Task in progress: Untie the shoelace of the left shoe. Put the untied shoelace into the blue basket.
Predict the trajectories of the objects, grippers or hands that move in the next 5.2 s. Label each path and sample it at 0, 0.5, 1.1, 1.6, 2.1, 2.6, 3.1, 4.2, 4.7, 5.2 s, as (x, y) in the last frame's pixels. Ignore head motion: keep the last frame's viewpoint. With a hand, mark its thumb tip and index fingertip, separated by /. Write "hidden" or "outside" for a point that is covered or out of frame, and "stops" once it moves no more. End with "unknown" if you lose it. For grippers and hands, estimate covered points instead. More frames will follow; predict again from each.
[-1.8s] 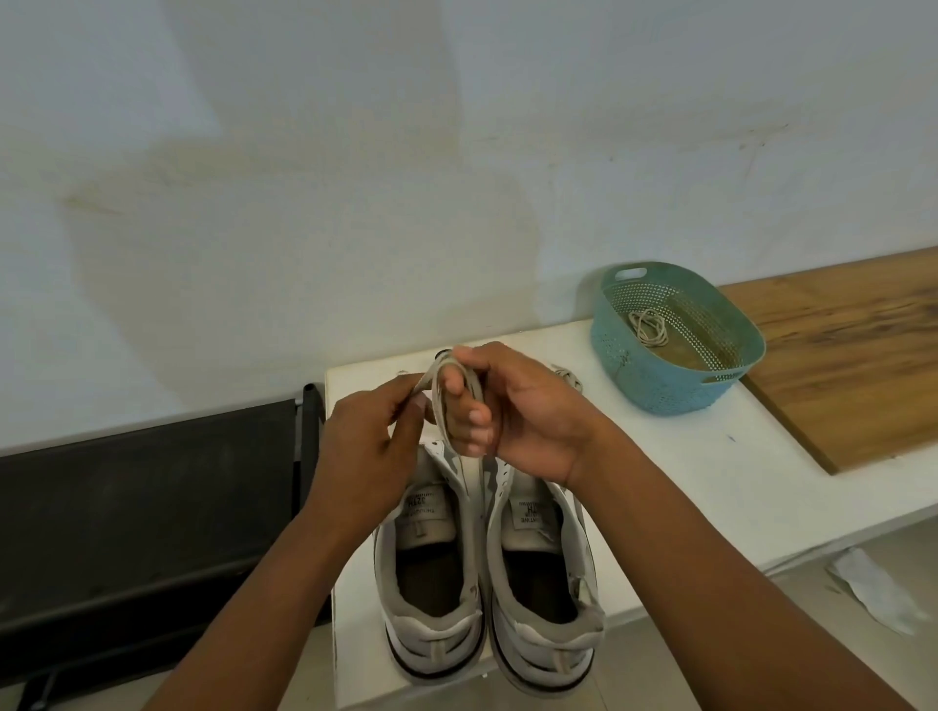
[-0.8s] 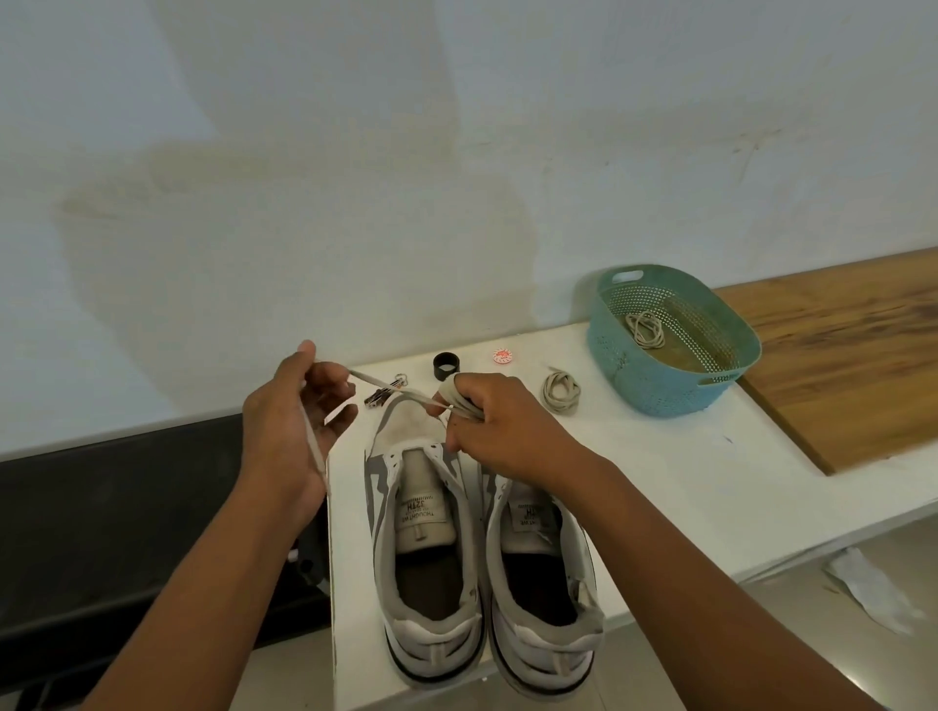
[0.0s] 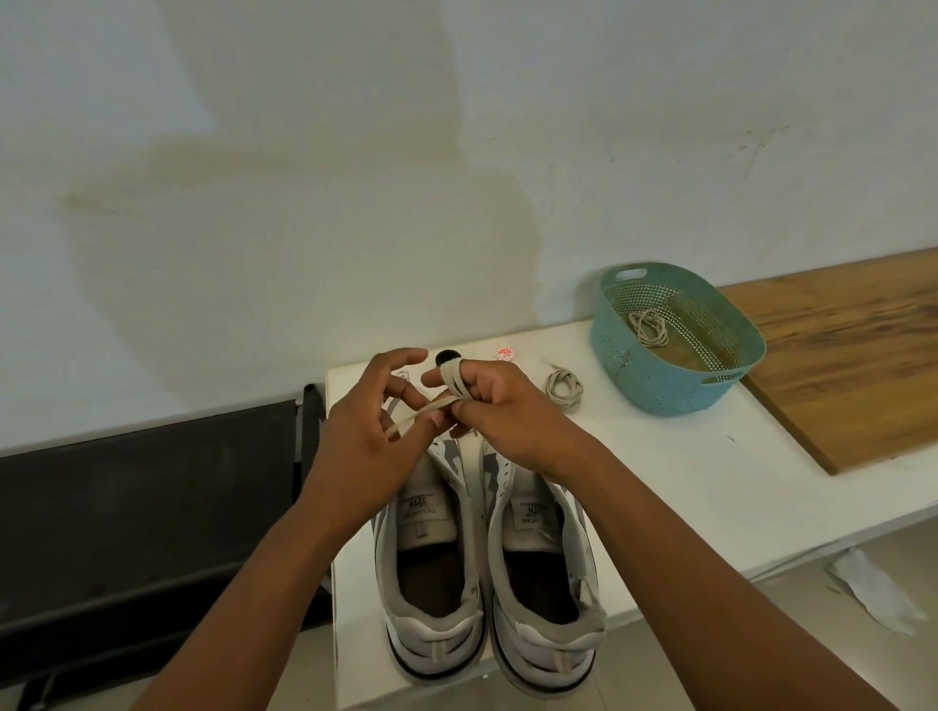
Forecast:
flat beige shoelace: (453, 384) (434, 415) (457, 386) (489, 344) (429, 408) (433, 398) (460, 396) (455, 391) (584, 392) (590, 427)
left hand: (441, 409)/(425, 351) (424, 401)/(427, 402) (428, 407)/(438, 371) (443, 414)/(468, 434) (391, 369)/(389, 413) (412, 406)/(440, 383) (435, 398)/(455, 399) (435, 378)/(447, 384) (556, 437)/(548, 402) (574, 454)/(551, 481)
right hand: (456, 401)/(428, 384) (439, 419)/(429, 459) (453, 361)/(409, 384) (491, 325)/(463, 307) (426, 421)/(437, 439) (422, 419)/(421, 438) (456, 371)/(466, 414) (463, 388)/(475, 367) (584, 395)/(598, 382) (593, 417)/(598, 413)

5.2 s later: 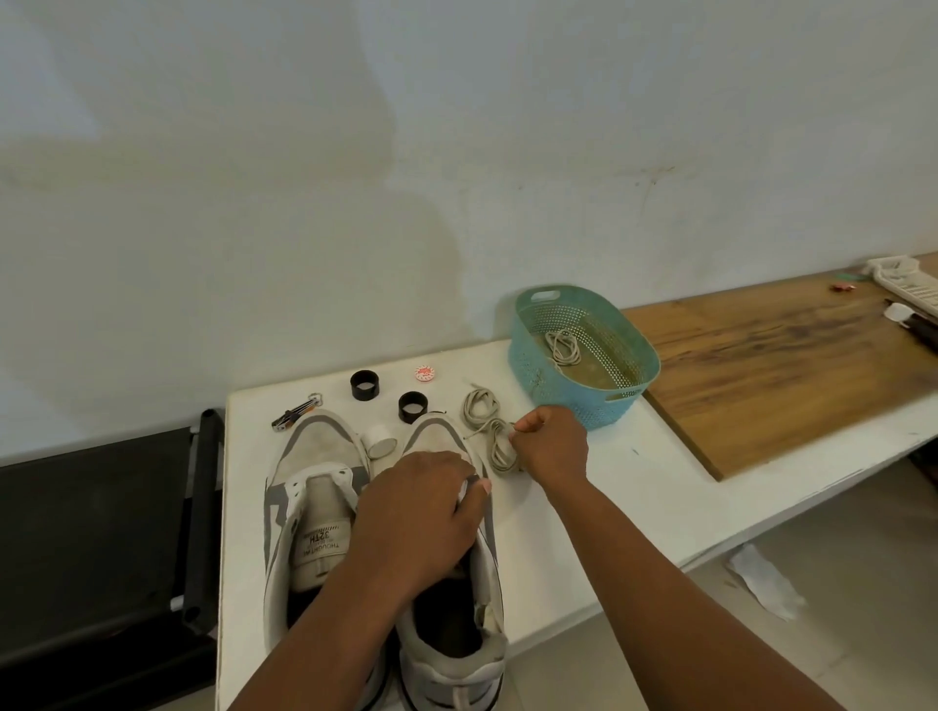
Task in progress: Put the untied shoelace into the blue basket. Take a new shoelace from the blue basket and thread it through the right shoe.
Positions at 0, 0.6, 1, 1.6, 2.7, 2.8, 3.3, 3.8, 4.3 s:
thin off-white shoelace: (563, 346) (557, 353) (563, 341) (574, 319) (294, 497) (304, 516) (340, 507) (442, 437) (314, 498)
left hand: (481, 476)/(460, 505) (562, 430)/(553, 372) (584, 410)/(579, 349) (579, 402)/(575, 344) (276, 458)/(277, 457) (286, 446)/(281, 453) (350, 422)/(358, 411) (435, 417)/(442, 417) (438, 464)/(440, 467)
right hand: (509, 436)/(513, 432) (573, 354)/(556, 345) (579, 346)/(572, 345) (594, 325)/(591, 322) (302, 511)/(315, 493) (324, 501)/(343, 462) (355, 439)/(354, 450) (437, 471)/(452, 458) (461, 481)/(469, 473)

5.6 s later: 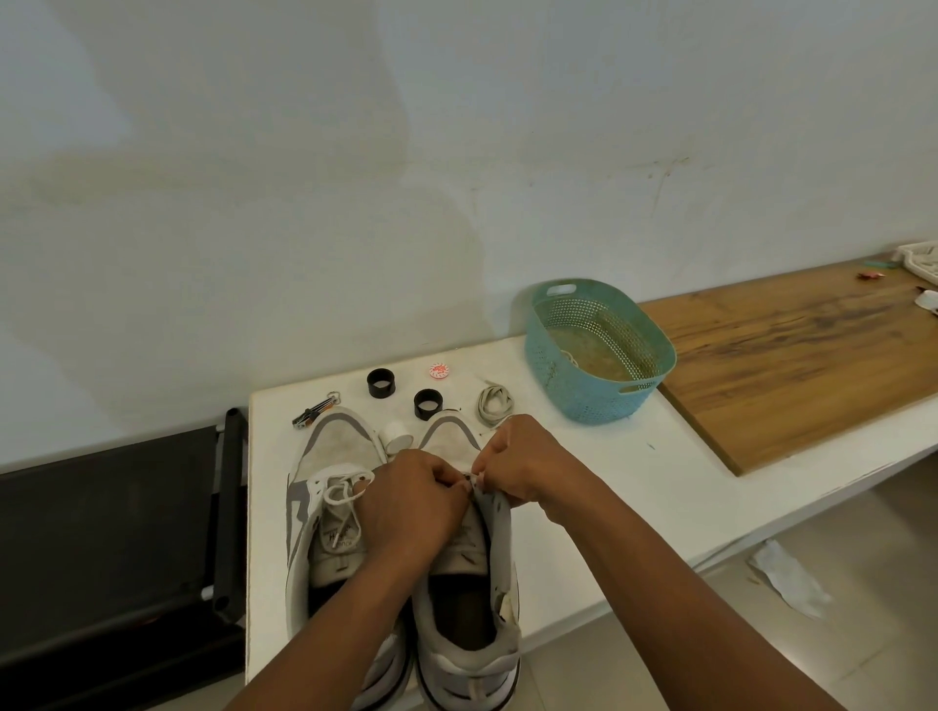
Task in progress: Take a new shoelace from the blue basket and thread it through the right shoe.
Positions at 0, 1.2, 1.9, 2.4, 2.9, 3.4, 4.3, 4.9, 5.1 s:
thin off-white shoelace: (346, 501) (345, 500) (487, 442) (471, 450) (498, 451) (493, 451) (505, 432) (490, 433) (532, 394)
left hand: (468, 474)/(469, 480) (454, 472)/(464, 473) (462, 472)/(444, 470) (457, 467)/(443, 452) (452, 465)/(437, 457) (451, 466)/(436, 458) (439, 453)/(429, 461) (436, 448)/(422, 465) (428, 443)/(409, 474)
right hand: (486, 486)/(483, 478) (484, 481)/(473, 475) (513, 377)/(506, 380) (484, 415)/(484, 426) (473, 467)/(486, 469) (471, 465)/(488, 447) (494, 432)/(516, 438) (516, 385)/(537, 405) (594, 336)/(589, 362)

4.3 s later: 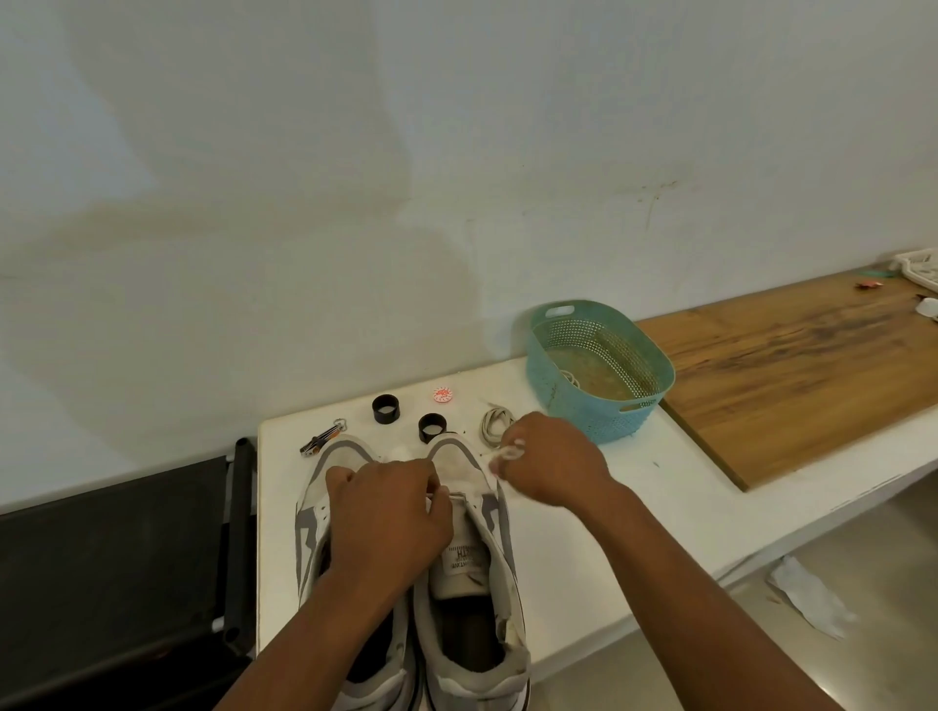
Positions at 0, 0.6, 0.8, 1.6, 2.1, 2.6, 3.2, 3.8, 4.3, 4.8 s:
thin off-white shoelace: (507, 454) (492, 456) (531, 416) (523, 506) (528, 533) (532, 547) (585, 522) (582, 527) (429, 489) (536, 543)
left hand: (442, 477)/(433, 485) (439, 472)/(426, 489) (431, 468)/(413, 499) (445, 499)/(443, 500) (442, 440)/(447, 440) (454, 505)/(432, 495) (420, 504)/(435, 503) (429, 500)/(438, 494) (395, 449)/(401, 459) (430, 497)/(423, 488)
right hand: (496, 454)/(517, 460) (515, 408)/(536, 427) (589, 358)/(584, 383) (528, 513)/(530, 497) (458, 450)/(438, 437) (456, 488)/(450, 484) (441, 497)/(443, 501) (452, 499)/(438, 504) (463, 475)/(453, 485) (447, 525)/(451, 473)

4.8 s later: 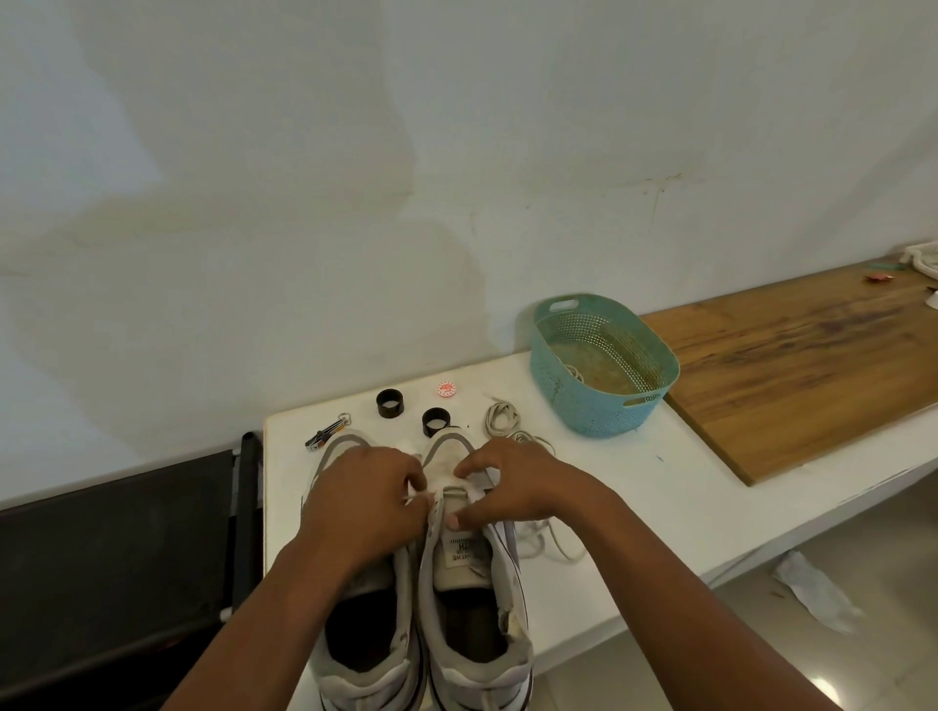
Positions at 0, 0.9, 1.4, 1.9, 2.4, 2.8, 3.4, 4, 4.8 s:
thin off-white shoelace: (539, 537) (481, 492) (482, 487) (487, 445) (410, 457) (402, 474) (405, 443) (405, 492) (430, 403)
left hand: (433, 491)/(427, 482) (445, 474)/(416, 471) (441, 446)/(439, 463) (430, 402)/(445, 385) (377, 426)/(381, 437) (338, 369)/(389, 375) (348, 376)/(413, 365) (417, 419)/(423, 422) (463, 483)/(446, 428)
right hand: (451, 518)/(455, 467) (500, 489)/(492, 483) (491, 489)/(492, 484) (462, 375)/(445, 378) (482, 379)/(470, 374) (450, 411)/(444, 408) (405, 439)/(399, 433) (424, 427)/(435, 439) (457, 332)/(460, 336)

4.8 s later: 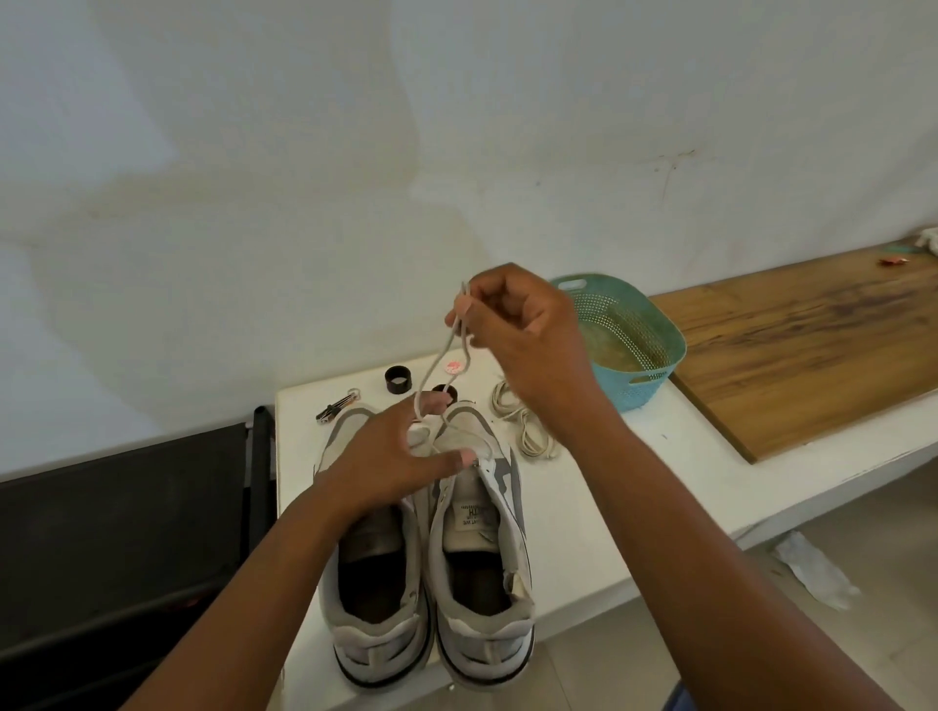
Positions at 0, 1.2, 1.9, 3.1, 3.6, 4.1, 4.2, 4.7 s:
thin off-white shoelace: (440, 374) (503, 274) (500, 395) (454, 463) (455, 465) (453, 466) (454, 468) (443, 456)
left hand: (471, 453)/(454, 402) (486, 484)/(461, 438) (414, 405)/(439, 422) (451, 471)/(450, 457) (449, 474)/(449, 463) (449, 471)/(450, 461) (451, 472)/(451, 461) (418, 432)/(424, 439)
right hand: (467, 304)/(470, 308) outside/(524, 8) (488, 319)/(494, 327) (483, 472)/(468, 478) (468, 463)/(460, 474) (463, 471)/(450, 476) (465, 472)/(450, 476) (465, 464)/(463, 464)

